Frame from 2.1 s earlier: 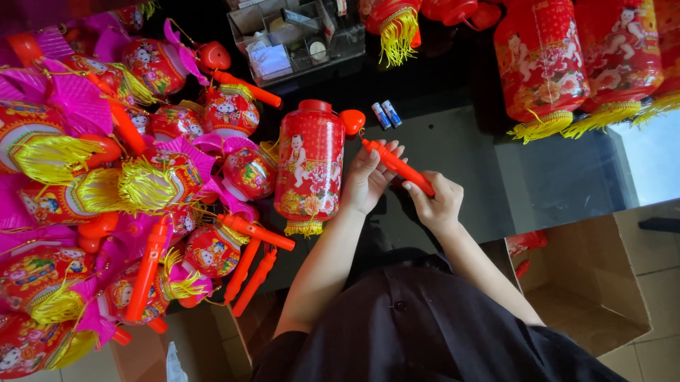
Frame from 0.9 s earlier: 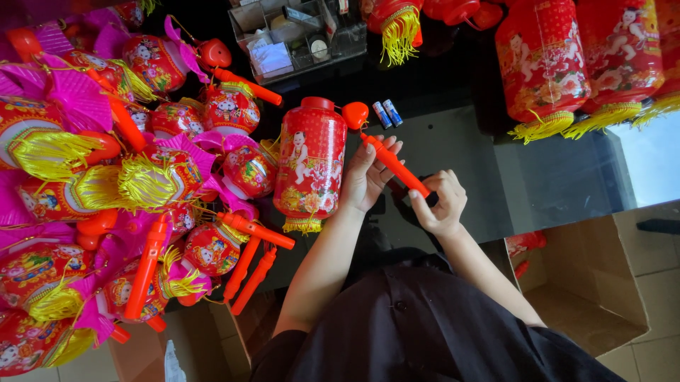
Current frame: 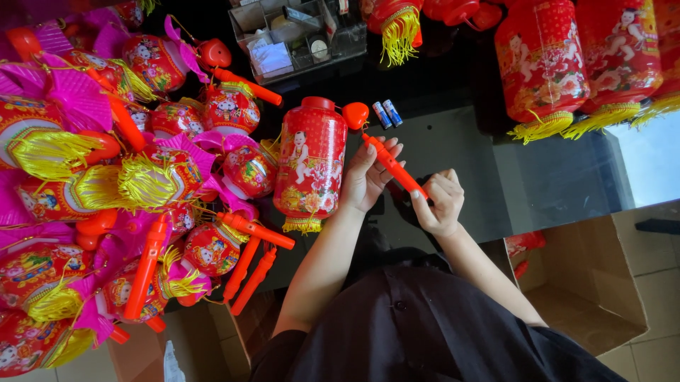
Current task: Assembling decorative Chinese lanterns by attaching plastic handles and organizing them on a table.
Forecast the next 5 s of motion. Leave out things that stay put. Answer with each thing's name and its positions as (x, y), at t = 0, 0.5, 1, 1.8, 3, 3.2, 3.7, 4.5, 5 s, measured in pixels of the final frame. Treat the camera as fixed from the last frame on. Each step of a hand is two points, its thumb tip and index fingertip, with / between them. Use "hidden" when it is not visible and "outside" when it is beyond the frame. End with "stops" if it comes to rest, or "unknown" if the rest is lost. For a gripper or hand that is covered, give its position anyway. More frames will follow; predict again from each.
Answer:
left hand: (371, 147)/(382, 139) (370, 146)/(381, 139) (371, 147)/(381, 140) (370, 146)/(381, 139) (371, 146)/(381, 139) (370, 146)/(380, 139) (369, 146)/(379, 138) (381, 150)/(372, 149) (379, 153)/(379, 157)
right hand: (412, 193)/(423, 203) (409, 196)/(421, 200) (408, 195)/(420, 199) (407, 193)/(422, 195) (408, 192)/(422, 198) (402, 194)/(420, 192) (407, 191)/(422, 191) (418, 184)/(420, 166) (379, 118)/(382, 101)

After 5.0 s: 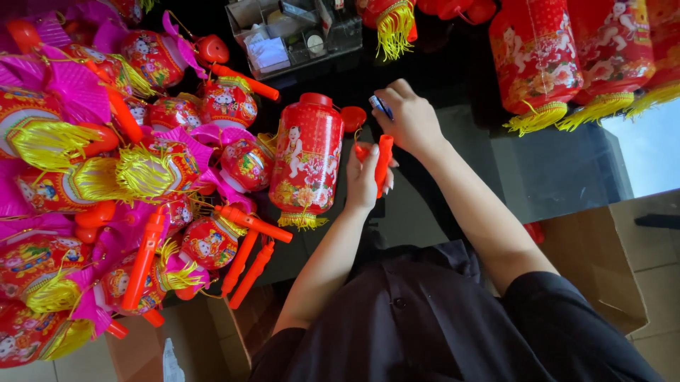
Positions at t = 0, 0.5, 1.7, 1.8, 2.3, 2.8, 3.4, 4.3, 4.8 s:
red plastic lantern handle: (382, 162) (382, 162) (386, 166) (387, 167) (384, 164) (384, 165) (387, 166) (395, 155) (406, 158)
blue and white battery: (379, 107) (375, 110) (400, 133) (400, 134) hidden hidden hidden hidden hidden
blue and white battery: (390, 95) (390, 95) (390, 95) (390, 95) (390, 95) (396, 102) (411, 128) (399, 125) (394, 128)
left hand: (374, 146)/(375, 151) (376, 146)/(378, 151) (381, 150)/(382, 156) (382, 150)/(382, 157) (377, 150)/(379, 153) (378, 149)/(379, 152) (383, 152)/(384, 156) (377, 148)/(383, 148) (372, 136)/(376, 126)
right hand: (374, 111)/(377, 95) (382, 118)/(378, 82) (406, 127)/(410, 118) (402, 130)/(405, 121) (387, 109)/(403, 87) (395, 111)/(398, 104) (404, 137)/(404, 132) (394, 157)/(393, 146) (404, 157)/(398, 149)

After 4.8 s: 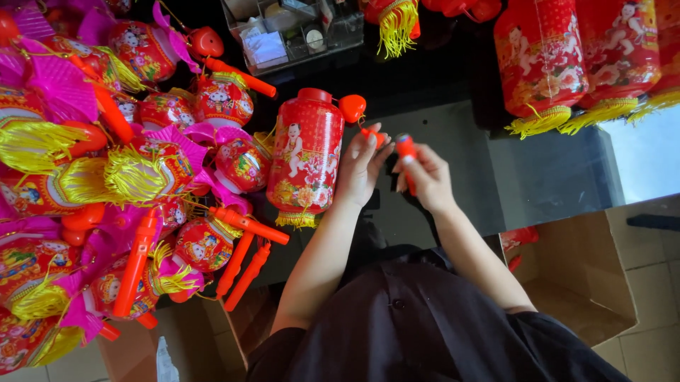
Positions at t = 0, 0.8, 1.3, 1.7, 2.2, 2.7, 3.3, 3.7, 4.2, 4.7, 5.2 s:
red plastic lantern handle: (408, 160) (394, 158) (391, 158) (392, 156) (394, 156) (395, 156) (401, 165) (397, 166) (386, 157) (390, 160) (395, 158)
left hand: (373, 137)/(377, 126) (384, 143)/(381, 129) (383, 143)/(381, 133) (385, 141)/(382, 131) (389, 142)/(387, 134) (392, 145)/(391, 133) (386, 144)/(391, 133) (382, 146)/(386, 131) (383, 146)/(379, 134) (382, 144)/(384, 129) (386, 146)/(385, 124)
right hand: (406, 160)/(400, 151) (390, 167)/(398, 151) (388, 167)/(396, 152) (389, 166)/(397, 151) (391, 164)/(399, 151) (394, 168)/(398, 155) (400, 163)/(401, 156) (399, 157)/(390, 155) (389, 166)/(387, 167) (392, 166)/(392, 164) (392, 170)/(398, 166)

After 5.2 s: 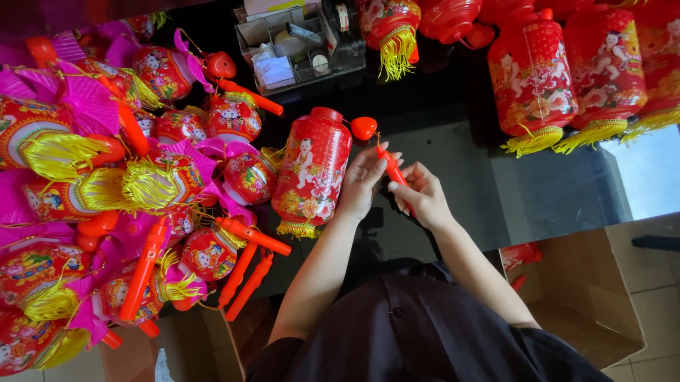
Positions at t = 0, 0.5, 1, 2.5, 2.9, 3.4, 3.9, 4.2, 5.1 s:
red plastic lantern handle: (394, 173) (393, 172) (393, 173) (397, 177) (401, 181) (401, 182) (402, 184) (399, 187) (399, 179)
right hand: (391, 185)/(397, 181) (391, 183)/(397, 178) (392, 181)/(396, 175) (392, 184)/(397, 173) (400, 175)/(396, 175) (400, 175)/(393, 178) (406, 175)/(394, 181) (400, 179)/(392, 178) (396, 169)/(385, 172)

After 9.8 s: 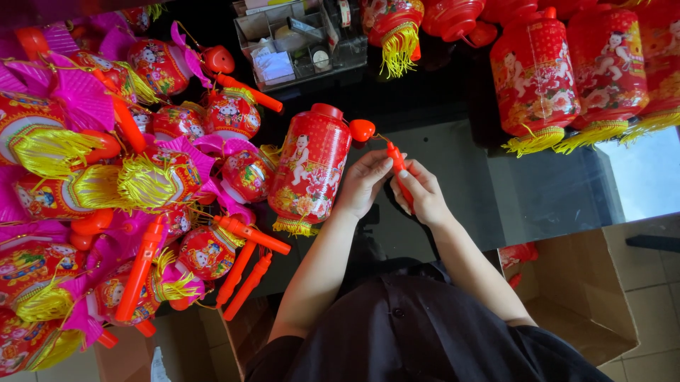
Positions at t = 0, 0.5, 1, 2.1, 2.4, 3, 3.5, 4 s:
red cylindrical lantern with yellow tassel: (309, 167) (309, 167) (309, 167) (309, 167) (309, 167) (309, 167) (327, 159) (355, 174)
red plastic lantern handle: (402, 174) (402, 173) (401, 173) (401, 173) (401, 173) (405, 170) (423, 166) (421, 183)
left hand: (393, 160)/(396, 149) (393, 159)/(396, 149) (394, 160)/(396, 150) (393, 160)/(395, 149) (394, 160)/(395, 149) (399, 162)/(396, 150) (356, 197)/(299, 140) (375, 199)/(335, 148)
right hand: (402, 171)/(391, 174) (401, 171)/(391, 174) (401, 172)/(392, 175) (401, 171)/(392, 174) (400, 171)/(391, 174) (406, 166)/(394, 169) (432, 153)/(407, 157) (435, 164)/(410, 175)

